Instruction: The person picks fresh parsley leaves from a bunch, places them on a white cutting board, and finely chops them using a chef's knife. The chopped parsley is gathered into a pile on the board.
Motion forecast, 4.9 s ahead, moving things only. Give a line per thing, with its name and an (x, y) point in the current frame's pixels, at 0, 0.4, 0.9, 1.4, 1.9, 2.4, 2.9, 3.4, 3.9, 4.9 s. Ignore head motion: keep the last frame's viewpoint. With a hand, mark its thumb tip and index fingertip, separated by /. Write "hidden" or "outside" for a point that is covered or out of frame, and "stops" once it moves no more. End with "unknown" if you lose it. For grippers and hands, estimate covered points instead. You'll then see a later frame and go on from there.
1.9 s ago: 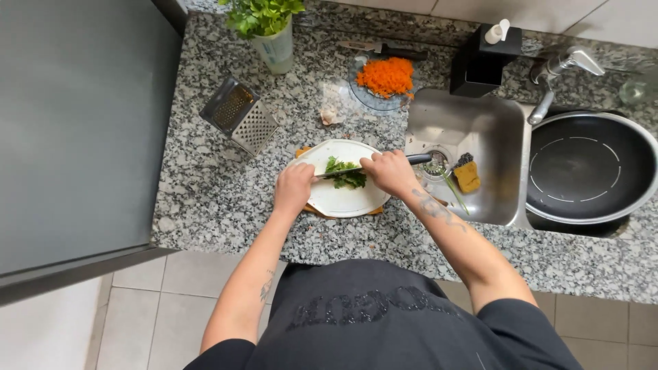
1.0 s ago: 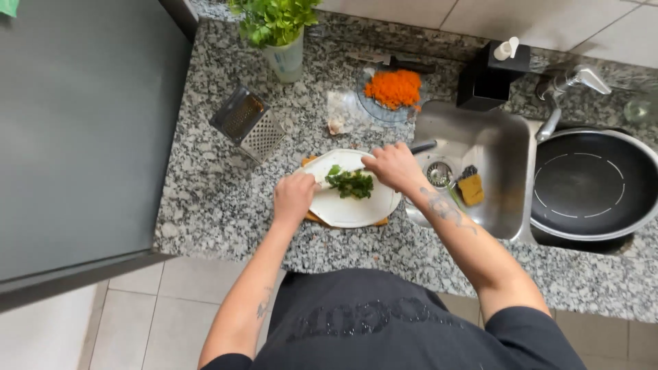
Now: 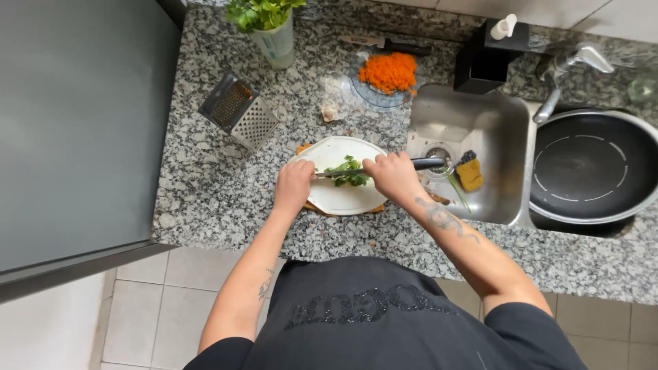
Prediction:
chef's knife with black handle: (362, 172) (359, 161) (356, 156) (355, 156) (368, 172) (364, 171) (362, 163) (357, 161) (359, 161) (368, 171)
right hand: (369, 168)/(370, 166) (363, 159)/(366, 155) (358, 157)/(361, 150) (357, 158)/(360, 150) (374, 170)/(375, 165) (372, 168)/(373, 165) (365, 162)/(369, 159) (362, 159)/(364, 156) (361, 162)/(367, 155) (370, 170)/(375, 167)

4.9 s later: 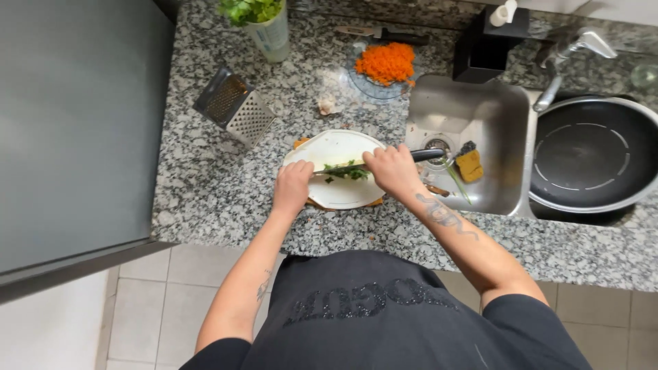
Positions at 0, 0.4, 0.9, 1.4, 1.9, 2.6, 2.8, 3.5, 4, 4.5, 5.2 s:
chef's knife with black handle: (363, 165) (359, 162) (355, 156) (368, 177) (364, 169) (359, 166) (357, 167) (354, 157) (353, 140) (374, 160) (359, 178)
left hand: (315, 174)/(309, 178) (311, 172)/(307, 174) (309, 168)/(304, 173) (321, 185)/(319, 190) (320, 173)/(315, 174) (312, 174)/(309, 174) (308, 168)/(306, 173) (309, 166)/(301, 169) (307, 161)/(299, 162) (329, 149)/(321, 150) (311, 161)/(304, 165)
right hand: (366, 164)/(370, 161) (364, 160)/(367, 157) (361, 155)/(363, 150) (374, 178)/(377, 173) (373, 167)/(372, 164) (364, 163)/(363, 158) (363, 160)/(364, 158) (358, 158)/(360, 153) (357, 143)/(358, 134) (381, 163)/(386, 162) (362, 181)/(369, 183)

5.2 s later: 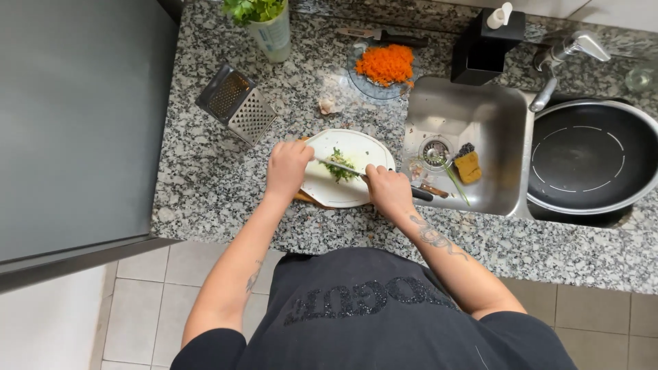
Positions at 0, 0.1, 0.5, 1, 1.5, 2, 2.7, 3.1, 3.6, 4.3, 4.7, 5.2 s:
chef's knife with black handle: (362, 175) (362, 178) (360, 168) (359, 162) (355, 156) (361, 187) (359, 165) (359, 157) (360, 156) (361, 150) (370, 168) (368, 157)
left hand: (315, 157)/(308, 160) (314, 170)/(309, 172) (314, 171)/(309, 174) (311, 165)/(306, 171) (309, 166)/(304, 168) (317, 186)/(309, 183) (314, 165)/(307, 168) (314, 162)/(307, 165) (315, 159)/(309, 161) (323, 171)/(313, 175) (325, 170)/(318, 173) (325, 166)/(318, 169)
right hand: (364, 178)/(372, 180) (367, 179)/(373, 179) (364, 166)/(367, 164) (367, 160)/(366, 161) (362, 153)/(361, 153) (367, 187)/(368, 186) (365, 161)/(366, 160) (363, 154)/(364, 154) (364, 155)/(367, 153) (367, 147)/(369, 143) (376, 167)/(377, 167) (375, 154)/(377, 153)

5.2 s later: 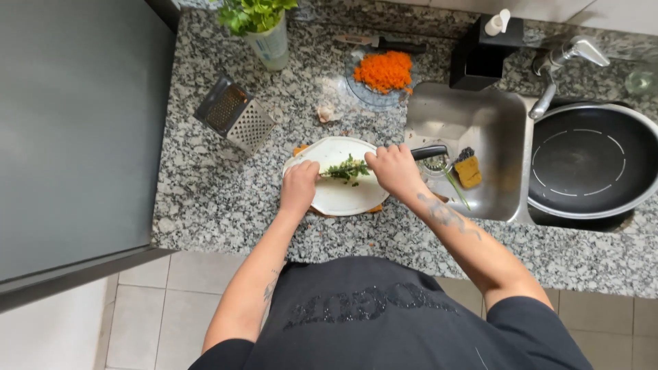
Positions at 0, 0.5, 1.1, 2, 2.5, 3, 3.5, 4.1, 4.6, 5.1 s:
chef's knife with black handle: (365, 165) (360, 160) (366, 152) (362, 179) (359, 173) (356, 167) (352, 159) (372, 180) (362, 170) (360, 162)
left hand: (322, 176)/(315, 179) (315, 173)/(308, 175) (317, 161)/(310, 163) (318, 184)/(311, 186) (313, 177)/(309, 179) (310, 178)/(305, 179) (309, 172)/(301, 175) (327, 190)/(324, 195) (316, 178)/(312, 182) (313, 173)/(307, 179)
right hand: (372, 162)/(374, 161) (364, 156)/(368, 154) (371, 149)/(372, 148) (366, 178)/(370, 176) (364, 170)/(365, 168) (361, 165)/(362, 162) (356, 156)/(358, 154) (379, 181)/(381, 175) (369, 167)/(369, 167) (362, 160)/(366, 159)

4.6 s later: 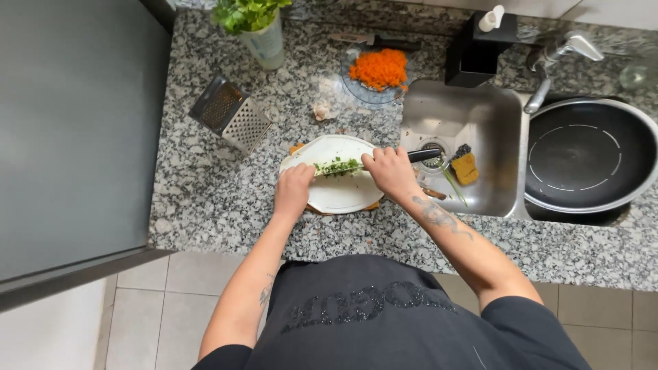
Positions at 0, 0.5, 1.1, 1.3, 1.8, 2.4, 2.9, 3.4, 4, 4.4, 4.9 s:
chef's knife with black handle: (363, 166) (360, 158) (356, 153) (357, 152) (357, 152) (363, 161) (367, 175) (365, 176) (362, 169) (361, 161) (360, 158)
right hand: (369, 164)/(370, 163) (363, 157)/(367, 155) (356, 154)/(363, 148) (358, 154)/(361, 145) (361, 152)/(361, 144) (372, 158)/(370, 156) (372, 176)/(376, 175) (370, 174)/(375, 173) (366, 167)/(368, 167) (365, 160)/(366, 159) (361, 160)/(363, 153)

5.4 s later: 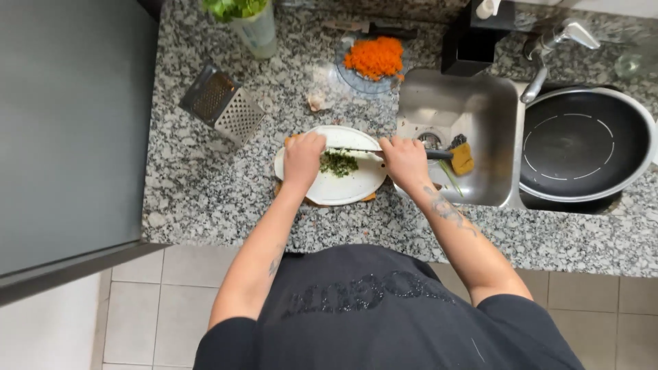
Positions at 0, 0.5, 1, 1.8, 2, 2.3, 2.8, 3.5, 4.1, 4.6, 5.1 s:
chef's knife with black handle: (374, 151) (356, 173) (355, 172) (353, 162) (353, 158) (356, 154) (337, 151) (366, 169) (363, 160) (357, 153) (354, 149)
left hand: (325, 146)/(320, 151) (303, 161)/(295, 164) (308, 172)/(303, 176) (305, 166)/(300, 170) (306, 164)/(301, 167) (309, 163)/(303, 167) (295, 176)/(289, 178) (314, 169)/(312, 175) (314, 164)/(310, 167) (311, 159)/(304, 165) (307, 160)/(301, 162)
right hand: (378, 153)/(386, 150) (354, 173)/(363, 174) (362, 172)/(362, 169) (361, 159)/(360, 160) (357, 158)/(358, 155) (361, 153)/(362, 149) (347, 150)/(344, 147) (377, 168)/(377, 168) (372, 159)/(368, 158) (363, 153)/(365, 150) (355, 149)/(360, 145)

